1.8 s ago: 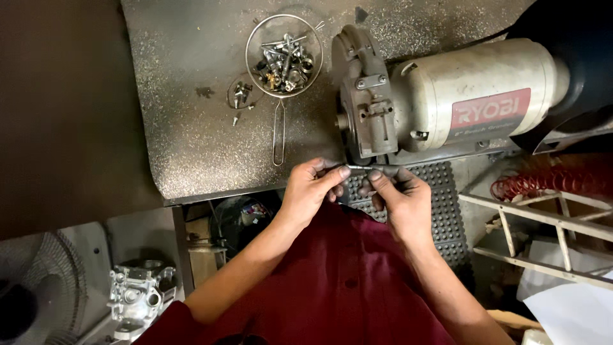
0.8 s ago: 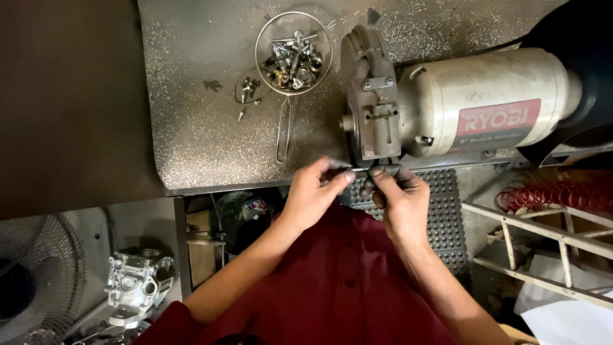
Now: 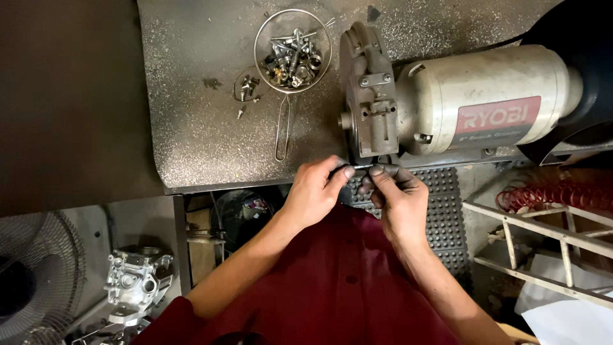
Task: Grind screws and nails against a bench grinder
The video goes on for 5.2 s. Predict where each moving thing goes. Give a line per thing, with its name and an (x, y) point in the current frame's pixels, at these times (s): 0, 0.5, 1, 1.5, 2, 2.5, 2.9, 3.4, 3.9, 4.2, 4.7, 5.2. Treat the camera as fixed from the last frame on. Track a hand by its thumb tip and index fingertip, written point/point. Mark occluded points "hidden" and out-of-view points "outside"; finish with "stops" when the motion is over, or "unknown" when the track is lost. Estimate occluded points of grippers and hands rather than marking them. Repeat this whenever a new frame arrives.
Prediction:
thin silver metal pin: (362, 167) (362, 167) (359, 167) (357, 168) (357, 169) (359, 173) (360, 181) (355, 182) (350, 177) (351, 172) (354, 162) (358, 166)
left hand: (350, 171)/(349, 176) (350, 167)/(345, 187) (349, 175)/(347, 170) (348, 177)/(343, 171) (350, 178)/(342, 175) (350, 182)/(342, 183) (356, 196)/(344, 195) (352, 197)/(336, 200) (346, 180)/(347, 178) (348, 175)/(347, 176) (356, 170)/(353, 172) (360, 173)/(357, 173)
right hand: (373, 170)/(372, 173) (373, 170)/(371, 174) (373, 168)/(371, 173) (370, 169)/(368, 175) (371, 168)/(366, 175) (369, 173)/(364, 178) (364, 185)/(361, 188) (353, 192)/(351, 195) (349, 188)/(349, 194) (353, 181)/(351, 189) (356, 171)/(355, 178) (364, 177)/(365, 183)

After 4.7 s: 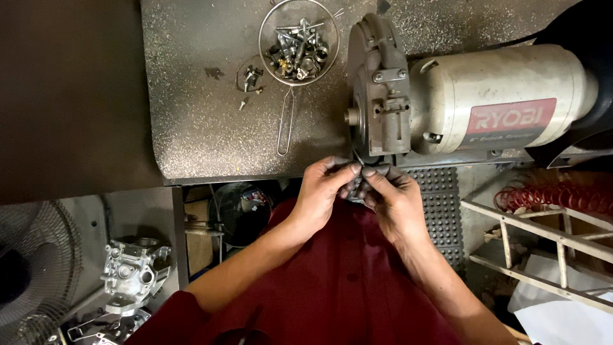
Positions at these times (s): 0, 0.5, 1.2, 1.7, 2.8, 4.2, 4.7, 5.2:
thin silver metal pin: (359, 160) (363, 164) (368, 169) (364, 163) (370, 172) (363, 162) (357, 159) (364, 163)
left hand: (361, 168)/(357, 170) (364, 171)/(362, 171) (370, 176)/(367, 174) (364, 168)/(360, 168) (371, 178)/(368, 175) (359, 165)/(356, 165) (347, 154)/(344, 154) (352, 161)/(350, 159)
right hand: (361, 169)/(360, 176) (368, 176)/(369, 181) (372, 183)/(375, 184) (367, 175)/(370, 176) (373, 185)/(377, 185) (365, 171)/(367, 174) (364, 167)/(365, 173) (375, 170)/(371, 179)

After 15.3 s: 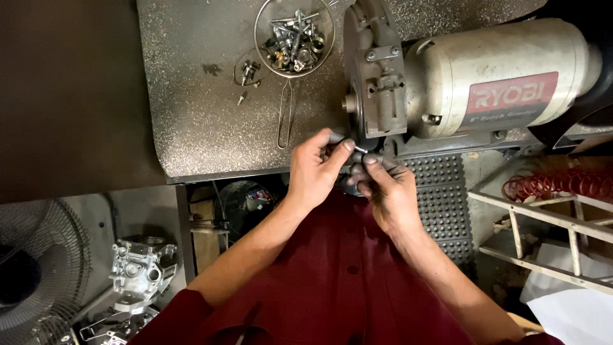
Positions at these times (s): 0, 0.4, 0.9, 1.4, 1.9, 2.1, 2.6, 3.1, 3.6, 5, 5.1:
thin silver metal pin: (360, 149) (360, 148) (360, 149) (359, 151) (365, 155) (365, 156) (361, 157) (372, 155) stops
left hand: (350, 143)/(349, 149) (348, 140)/(346, 149) (347, 140)/(343, 153) (348, 148)/(343, 158) (356, 163)/(352, 162) (357, 165)/(353, 162) (358, 171)/(353, 166) (365, 171)/(363, 168) (368, 172)/(368, 173) (362, 155)/(360, 157) (361, 154)/(359, 156)
right hand: (367, 156)/(360, 162) (365, 157)/(359, 159) (366, 159)/(359, 161) (365, 161)/(361, 162) (370, 158)/(366, 160) (369, 158)/(365, 161) (363, 163)/(361, 164) (370, 159)/(369, 162) (369, 161)/(368, 161) (380, 150)/(371, 174) (382, 149)/(372, 172)

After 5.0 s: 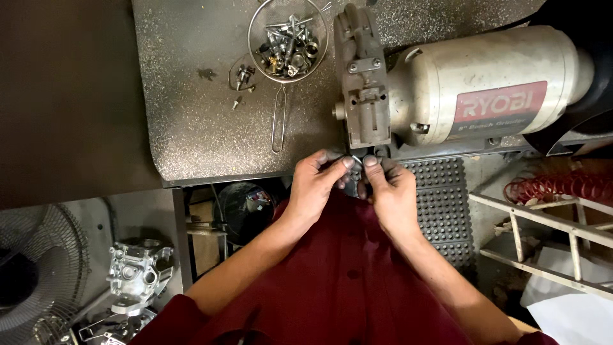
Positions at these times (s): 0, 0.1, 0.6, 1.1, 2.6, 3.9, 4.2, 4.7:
left hand: (351, 161)/(350, 164) (351, 160)/(349, 163) (347, 159)/(344, 163) (351, 162)/(348, 166) (357, 162)/(354, 162) (356, 169)/(352, 167) (365, 168)/(360, 164) (347, 161)/(344, 163)
right hand: (368, 157)/(359, 181) (371, 156)/(360, 179) (351, 166)/(352, 180) (363, 162)/(352, 180) (370, 159)/(366, 178) (364, 166)/(354, 182) (368, 168)/(363, 182) (365, 162)/(352, 176)

